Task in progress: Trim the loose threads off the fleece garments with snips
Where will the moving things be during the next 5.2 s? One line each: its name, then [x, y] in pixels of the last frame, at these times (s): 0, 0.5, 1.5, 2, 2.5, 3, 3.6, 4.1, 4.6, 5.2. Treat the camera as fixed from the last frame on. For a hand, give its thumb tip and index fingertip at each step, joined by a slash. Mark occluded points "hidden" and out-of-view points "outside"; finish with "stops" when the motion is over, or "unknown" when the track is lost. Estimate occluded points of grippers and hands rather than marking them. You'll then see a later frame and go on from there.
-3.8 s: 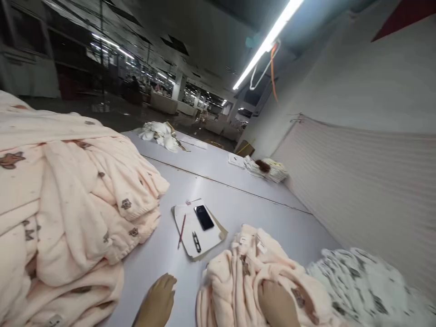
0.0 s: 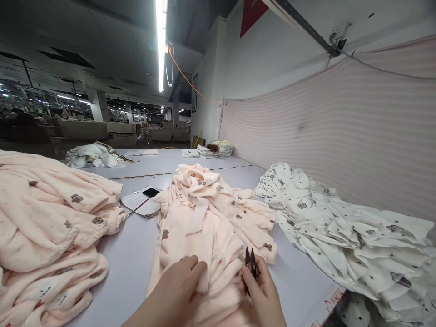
black thread snips: [251, 263] [220, 256] [220, 266] [224, 246] [225, 257] [226, 254] [250, 245] [243, 268] [231, 257] [236, 262]
peach bear-print fleece garment: [204, 243] [198, 235] [197, 239] [199, 238] [200, 239] [201, 239] [205, 238] [197, 237] [203, 235] [201, 238]
left hand: [195, 281]/[205, 277] [162, 245]/[160, 251] [187, 266]/[189, 264] [204, 249]/[206, 252] [205, 241]/[212, 241] [204, 245]/[213, 240] [210, 215]/[206, 219] [195, 202]/[198, 206] [218, 227]/[213, 231] [200, 230]/[202, 226]
right hand: [244, 264]/[244, 264] [220, 257]/[214, 256] [211, 258]/[206, 256] [227, 246]/[220, 243] [223, 252]/[218, 242] [224, 249]/[218, 243] [245, 233]/[243, 243] [243, 267]/[240, 265] [227, 252]/[228, 244] [233, 255]/[232, 256]

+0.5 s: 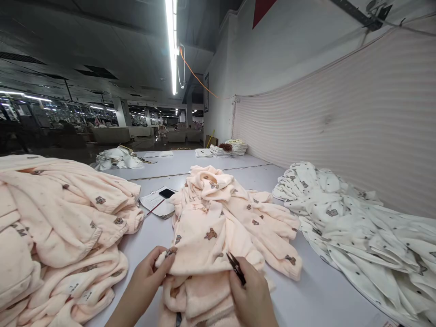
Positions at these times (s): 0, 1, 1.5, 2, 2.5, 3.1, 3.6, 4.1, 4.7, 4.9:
black thread snips: [236, 268] [235, 277] [240, 254] [242, 267] [244, 263] [272, 255] [265, 279] [251, 266] [257, 275] [260, 262]
peach bear-print fleece garment: [211, 241] [211, 246] [212, 245] [214, 246] [214, 247] [218, 246] [211, 244] [217, 243] stops
left hand: [174, 255]/[173, 261] [200, 280]/[201, 280] [218, 264]/[220, 268] [218, 255]/[227, 255] [218, 260]/[227, 253] [223, 226]/[219, 229] [207, 209]/[210, 214] [233, 239]/[228, 243] [213, 241]/[215, 237] [218, 242]/[219, 240]
right hand: [235, 272]/[228, 270] [225, 274]/[220, 271] [243, 261]/[235, 257] [239, 268]/[233, 256] [239, 265]/[233, 257] [264, 247]/[262, 259] [262, 286]/[259, 283] [243, 269]/[245, 259] [250, 273]/[250, 273] [248, 259]/[246, 260]

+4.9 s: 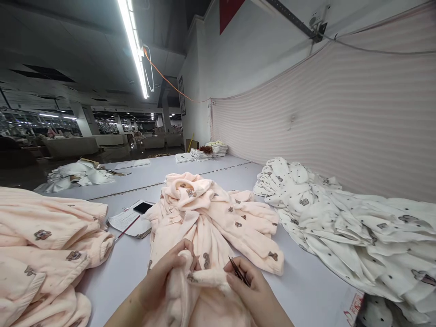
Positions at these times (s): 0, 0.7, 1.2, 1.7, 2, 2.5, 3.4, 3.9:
black thread snips: [239, 272] [224, 282] [236, 272] [239, 308] [237, 302] [245, 304] [255, 298] [242, 301]
peach bear-print fleece garment: [199, 259] [198, 260] [200, 260] [199, 261] [199, 262] [200, 263] [199, 269] [196, 260]
left hand: [191, 261]/[193, 258] [210, 267]/[208, 272] [211, 270]/[206, 275] [194, 302]/[201, 321] [193, 298]/[199, 315] [190, 277]/[182, 289] [166, 262]/[170, 264] [213, 286]/[219, 290]
right hand: [227, 272]/[226, 273] [225, 284]/[218, 276] [229, 277]/[227, 267] [235, 321]/[226, 308] [230, 304]/[222, 298] [238, 296]/[233, 299] [253, 303]/[250, 304] [233, 297]/[231, 295]

